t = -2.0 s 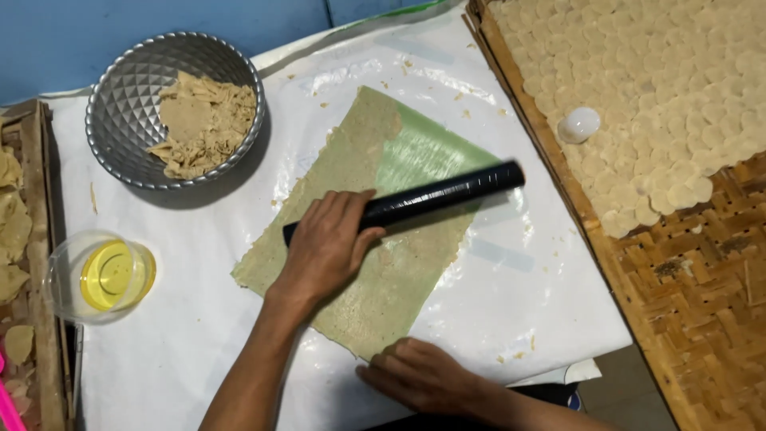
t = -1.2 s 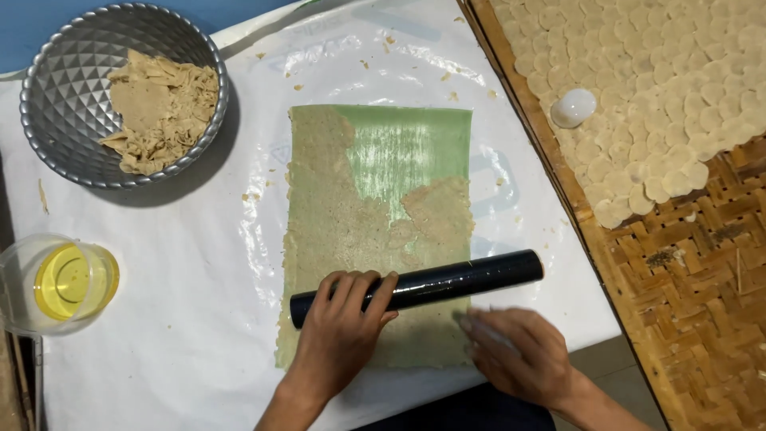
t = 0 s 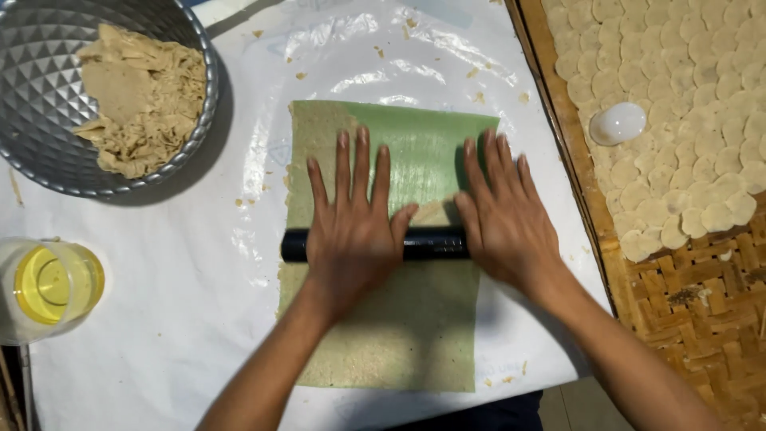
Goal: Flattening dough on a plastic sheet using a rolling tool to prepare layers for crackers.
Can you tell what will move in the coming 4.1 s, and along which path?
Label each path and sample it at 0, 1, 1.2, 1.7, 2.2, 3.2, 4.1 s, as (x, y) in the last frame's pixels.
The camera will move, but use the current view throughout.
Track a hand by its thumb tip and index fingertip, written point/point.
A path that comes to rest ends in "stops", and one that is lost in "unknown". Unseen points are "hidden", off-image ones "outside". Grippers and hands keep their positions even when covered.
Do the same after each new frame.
black rolling pin: (409, 243) (413, 209) (427, 211) (418, 259) (407, 189) (391, 138) (295, 264)
left hand: (417, 204)/(381, 147) (425, 164)/(399, 130) (420, 229)/(421, 184) (412, 274)/(410, 235) (421, 145)/(389, 87) (373, 194)/(350, 163) (273, 316)/(295, 289)
right hand: (457, 194)/(471, 139) (484, 102)/(509, 57) (537, 91)/(528, 52) (467, 287)/(477, 237) (457, 149)/(476, 98) (523, 184)/(519, 169) (503, 231)/(496, 189)

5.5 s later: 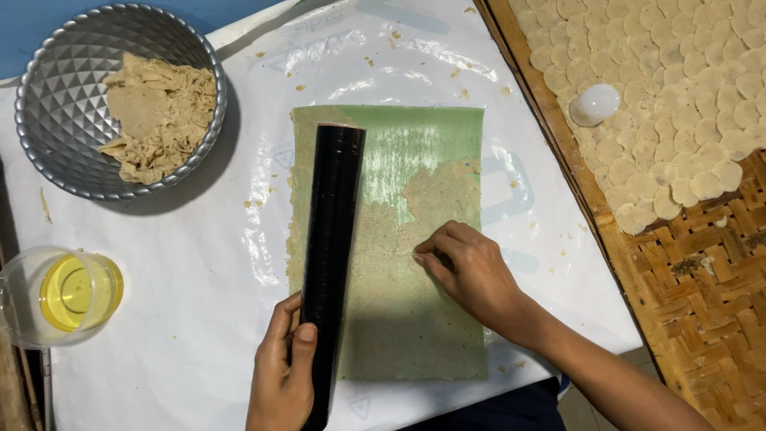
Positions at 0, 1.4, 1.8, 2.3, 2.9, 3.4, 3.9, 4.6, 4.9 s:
black rolling pin: (327, 275) (349, 253) (356, 259) (399, 282) (385, 235) (396, 241) (410, 295) (412, 246) (413, 240)
left hand: (307, 324)/(315, 292) (325, 308)/(301, 274) (335, 311)/(310, 274) (387, 312)/(371, 267) (373, 196)/(335, 151) (384, 212)/(342, 172) (396, 321)/(382, 278) (412, 213)/(370, 162) (410, 204)/(362, 150)
right hand: (423, 256)/(424, 255) (435, 268)/(434, 263) (423, 257)/(427, 256) (466, 290)/(461, 264) (420, 194)/(428, 143) (428, 218)/(437, 164) (485, 326)/(480, 272) (435, 227)/(441, 169) (433, 222)/(444, 160)

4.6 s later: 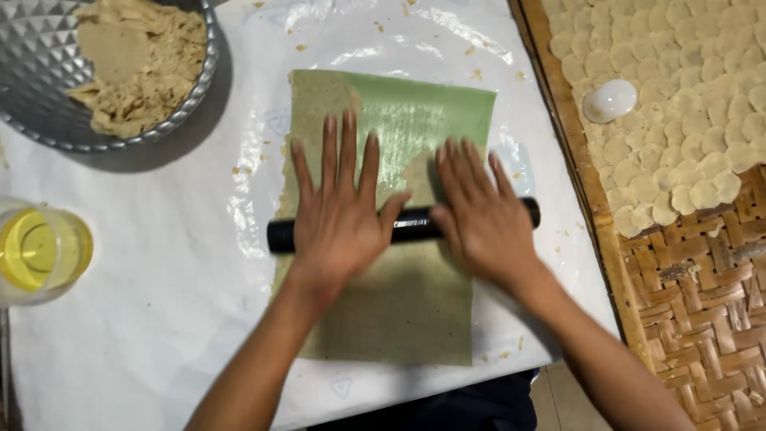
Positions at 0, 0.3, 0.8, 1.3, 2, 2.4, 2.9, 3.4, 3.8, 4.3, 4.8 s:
black rolling pin: (403, 226) (405, 220) (415, 283) (335, 230) (272, 256) (284, 238) (304, 231) (396, 176) (424, 181) (408, 196) (458, 228)
left hand: (407, 192)/(368, 135) (406, 182)/(361, 120) (384, 299)/(387, 259) (322, 323)/(307, 280) (276, 305)/(287, 278) (290, 296)/(302, 269) (308, 295)/(312, 260) (374, 248)/(353, 202) (418, 221)/(392, 181) (410, 233)/(387, 189) (447, 291)/(418, 245)
right hand: (430, 207)/(442, 149) (428, 202)/(445, 140) (429, 366)/(423, 338) (486, 320)/(490, 288) (465, 120)/(473, 121) (471, 125)/(472, 117) (478, 149)/(472, 137) (486, 156)/(482, 146) (496, 157)/(487, 145) (364, 144)/(353, 94) (473, 210)/(472, 153)

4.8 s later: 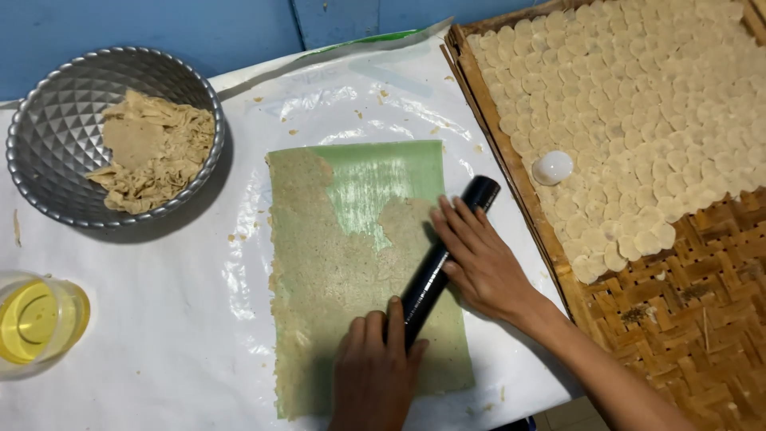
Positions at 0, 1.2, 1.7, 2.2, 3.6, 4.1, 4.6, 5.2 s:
black rolling pin: (429, 281) (272, 267) (255, 276) (266, 279) (354, 256) (374, 266) (375, 236) (378, 237)
left hand: (425, 344)/(394, 300) (300, 363)/(279, 330) (286, 369)/(268, 339) (292, 373)/(277, 341) (318, 311)/(309, 278) (331, 303)/(323, 266) (349, 225)/(306, 182) (351, 214)/(315, 177)
right hand: (440, 265)/(434, 214) (464, 219)/(464, 213) (454, 230)/(456, 219) (380, 252)/(376, 245) (388, 284)/(375, 254) (403, 307)/(391, 287) (374, 221)/(380, 171) (376, 214)/(381, 168)

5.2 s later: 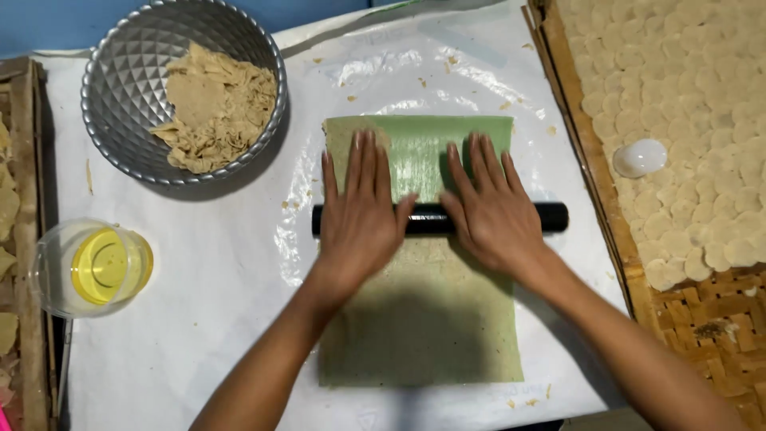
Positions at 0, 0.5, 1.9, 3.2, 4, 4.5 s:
black rolling pin: (439, 219) (468, 261) (363, 166) (307, 149) stops
left hand: (416, 193)/(381, 152) (426, 276)/(422, 239) (330, 216)/(305, 184) (297, 199)/(265, 185) stops
right hand: (441, 195)/(449, 147) (618, 260)/(561, 194) (498, 118)/(479, 91) (275, 86)/(278, 77) (268, 92)/(257, 69) (269, 107)/(265, 100)

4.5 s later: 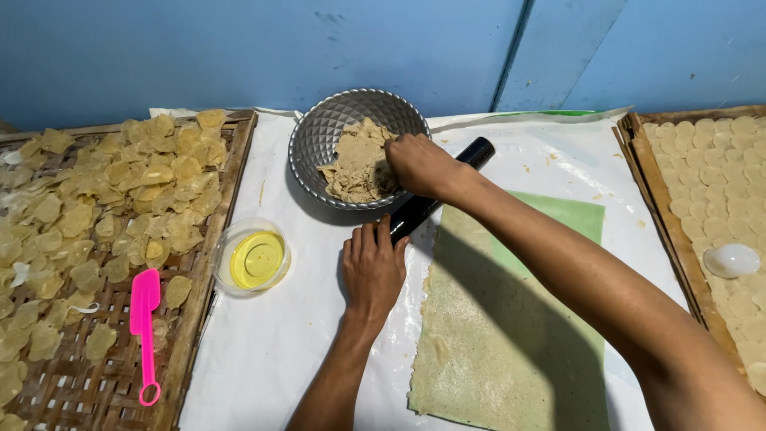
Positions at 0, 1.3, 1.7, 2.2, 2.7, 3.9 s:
black rolling pin: (424, 201) (437, 211) (439, 211) (439, 212) (505, 262) (518, 322)
small lump of dough: hidden (550, 257) (548, 262) (555, 266) (580, 247) (580, 247)
left hand: (405, 238)/(386, 222) (412, 245)/(394, 227) (413, 247)/(395, 229) (412, 248)/(395, 229) (456, 294)/(444, 263) (509, 337)/(508, 300)
right hand: (403, 170)/(400, 166) (548, 277)/(541, 262) (557, 313)/(535, 293) (555, 304)/(546, 296) (586, 327)/(568, 309) (576, 328)/(574, 290)

